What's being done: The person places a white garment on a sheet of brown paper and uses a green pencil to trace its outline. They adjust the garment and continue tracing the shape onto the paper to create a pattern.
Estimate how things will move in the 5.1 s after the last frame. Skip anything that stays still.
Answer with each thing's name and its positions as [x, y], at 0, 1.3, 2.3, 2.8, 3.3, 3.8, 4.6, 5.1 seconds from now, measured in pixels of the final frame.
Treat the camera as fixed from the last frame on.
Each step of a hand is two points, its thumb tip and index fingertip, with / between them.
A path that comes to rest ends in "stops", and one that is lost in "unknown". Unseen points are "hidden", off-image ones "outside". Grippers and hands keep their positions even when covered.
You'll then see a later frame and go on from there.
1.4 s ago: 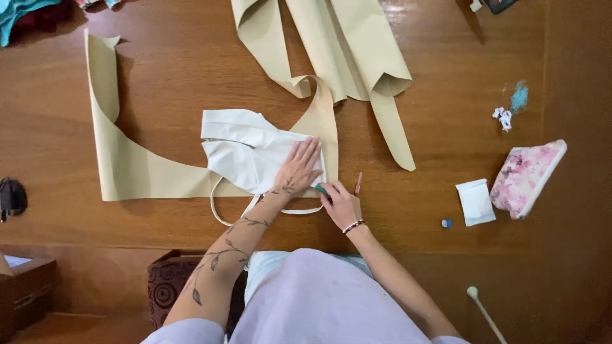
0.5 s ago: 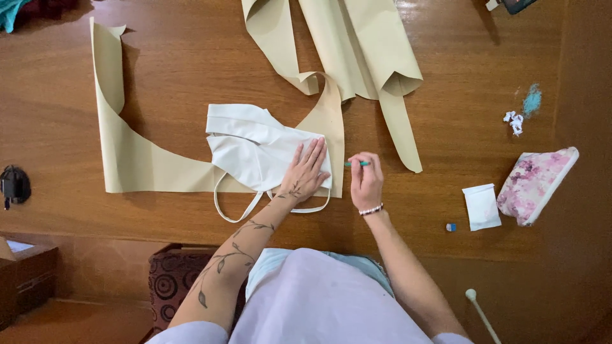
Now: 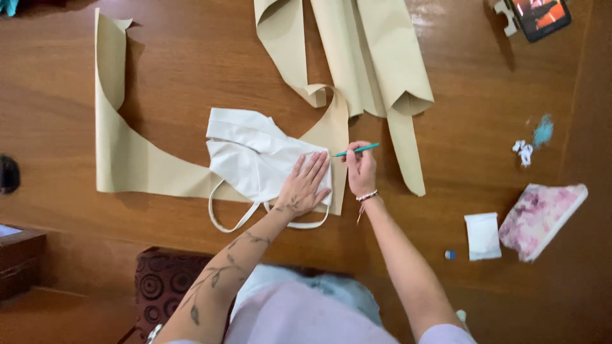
green pencil: [356, 150] [359, 153] [356, 155] [355, 155] [357, 161] [358, 166] [359, 176] [359, 182]
right hand: [350, 149]/[350, 149] [345, 152]/[348, 153] [342, 154]/[343, 153] [341, 155]/[343, 155] [344, 160]/[344, 160] [344, 166]/[345, 166] [346, 176]/[346, 177] [345, 182]/[346, 183]

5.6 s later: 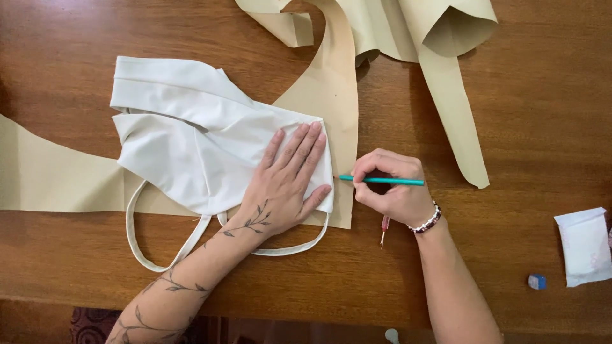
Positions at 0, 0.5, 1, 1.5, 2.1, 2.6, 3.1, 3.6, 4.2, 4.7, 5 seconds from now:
green pencil: [380, 180] [381, 192] [381, 200] [379, 205] [398, 193] [412, 178] [420, 179] [348, 171] [294, 186] stops
left hand: [330, 187]/[324, 135] [333, 190]/[325, 136] [337, 196]/[325, 136] [337, 196]/[325, 136] [336, 195]/[324, 135] [331, 189]/[318, 135] [252, 139]/[252, 130] [270, 147]/[273, 142] [299, 260]/[278, 188] [302, 256]/[279, 185] [304, 256]/[278, 184]
right hand: [353, 182]/[356, 184] [354, 194]/[357, 197] [355, 204]/[357, 205] [353, 210]/[355, 212] [365, 203]/[370, 202] [385, 187]/[393, 183] [391, 185]/[402, 183] [333, 174]/[334, 174] [286, 190]/[284, 189] [287, 185]/[282, 189] [288, 184]/[281, 189]

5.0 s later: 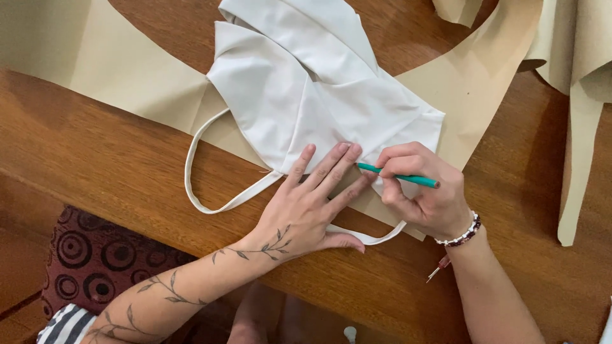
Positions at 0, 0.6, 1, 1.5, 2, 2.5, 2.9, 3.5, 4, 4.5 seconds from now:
green pencil: [398, 175] [405, 177] [407, 182] [414, 192] [412, 196] [420, 202] [421, 204] [426, 209] [426, 212] [432, 215]
left hand: [370, 252]/[374, 168] [374, 267]/[386, 183] [372, 268]/[387, 185] [374, 275]/[394, 192] [376, 277]/[397, 197] [376, 277]/[395, 200] [366, 217]/[380, 203] [382, 184]/[386, 191] [386, 184]/[388, 196] [387, 189]/[383, 195]
right hand: [390, 172]/[383, 176] [393, 179]/[391, 179] [400, 183]/[395, 185] [405, 191]/[400, 193] [402, 195]/[399, 197] [410, 201]/[407, 205] [409, 205]/[407, 207] [417, 209]/[412, 211] [417, 212]/[413, 215] [424, 219]/[416, 218]

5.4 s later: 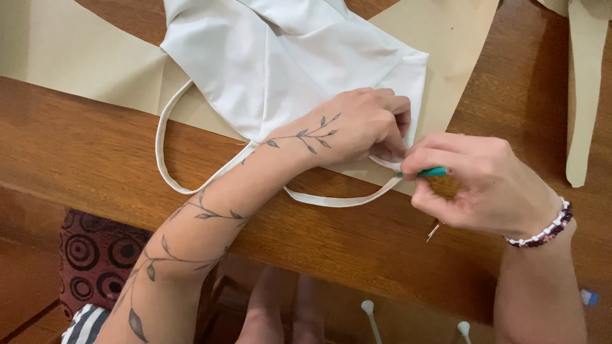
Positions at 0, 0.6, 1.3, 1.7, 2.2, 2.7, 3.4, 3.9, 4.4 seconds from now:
green pencil: [425, 172] [419, 171] [522, 121] [540, 79] [531, 81] [536, 77] [542, 81] [490, 46] [475, 51]
left hand: [377, 147]/[377, 161] [377, 149]/[373, 159] [396, 121]/[420, 123] [379, 51]/[391, 48] [377, 65]/[390, 65] [429, 138]/[442, 87] [441, 134]/[444, 87] [396, 38]/[408, 24] [394, 61]/[392, 42]
right hand: [420, 177]/[408, 176] [411, 176]/[403, 175] [518, 120]/[524, 114] [537, 76]/[538, 71] [537, 71]/[530, 73] [541, 68]/[533, 71] [518, 80]/[540, 77] [472, 51]/[477, 36] [458, 54]/[466, 44]

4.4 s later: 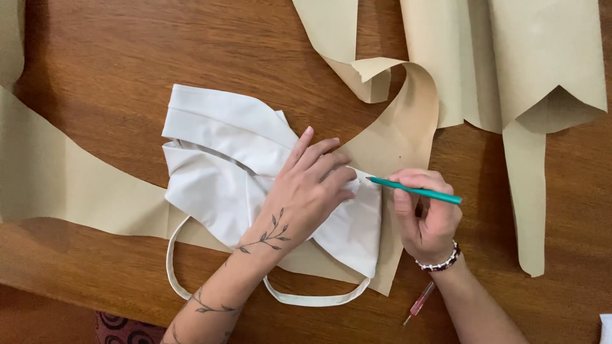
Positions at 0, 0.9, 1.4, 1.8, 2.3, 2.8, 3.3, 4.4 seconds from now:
green pencil: [414, 189] [409, 170] [419, 162] [410, 155] [399, 164] [399, 191] [400, 192] [415, 189]
left hand: [353, 186]/[348, 177] [343, 180]/[357, 188] [337, 180]/[355, 189] [337, 181]/[357, 187] [343, 183]/[357, 188] [340, 184]/[359, 185] [342, 184]/[360, 185] [338, 182]/[358, 185]
right hand: [401, 191]/[407, 182] [398, 174]/[402, 164] [407, 167]/[416, 153] [397, 163]/[407, 146] [387, 171]/[398, 156] [385, 194]/[395, 186] [387, 195]/[394, 187] [404, 187]/[411, 185]

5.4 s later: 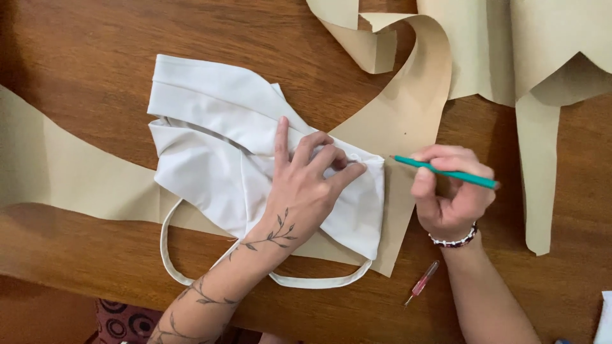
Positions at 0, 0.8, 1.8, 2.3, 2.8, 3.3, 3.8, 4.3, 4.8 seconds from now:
green pencil: [444, 171] [472, 187] [414, 218] [426, 217] [419, 207] [421, 247] [403, 246] [400, 246] [346, 266]
left hand: [331, 158]/[356, 167] [311, 172]/[330, 176] [309, 212]/[314, 214] [307, 213]/[312, 215] [326, 207]/[349, 180] [327, 206]/[351, 180] [326, 205]/[347, 180] [321, 198]/[347, 175] [360, 158]/[360, 159]
right hand: [425, 168]/[439, 165] [451, 178]/[473, 178] [396, 213]/[407, 213] [407, 213]/[418, 213] [395, 203]/[407, 201] [398, 240]/[403, 240] [384, 243]/[387, 238] [382, 244]/[385, 242] [323, 252]/[328, 255]

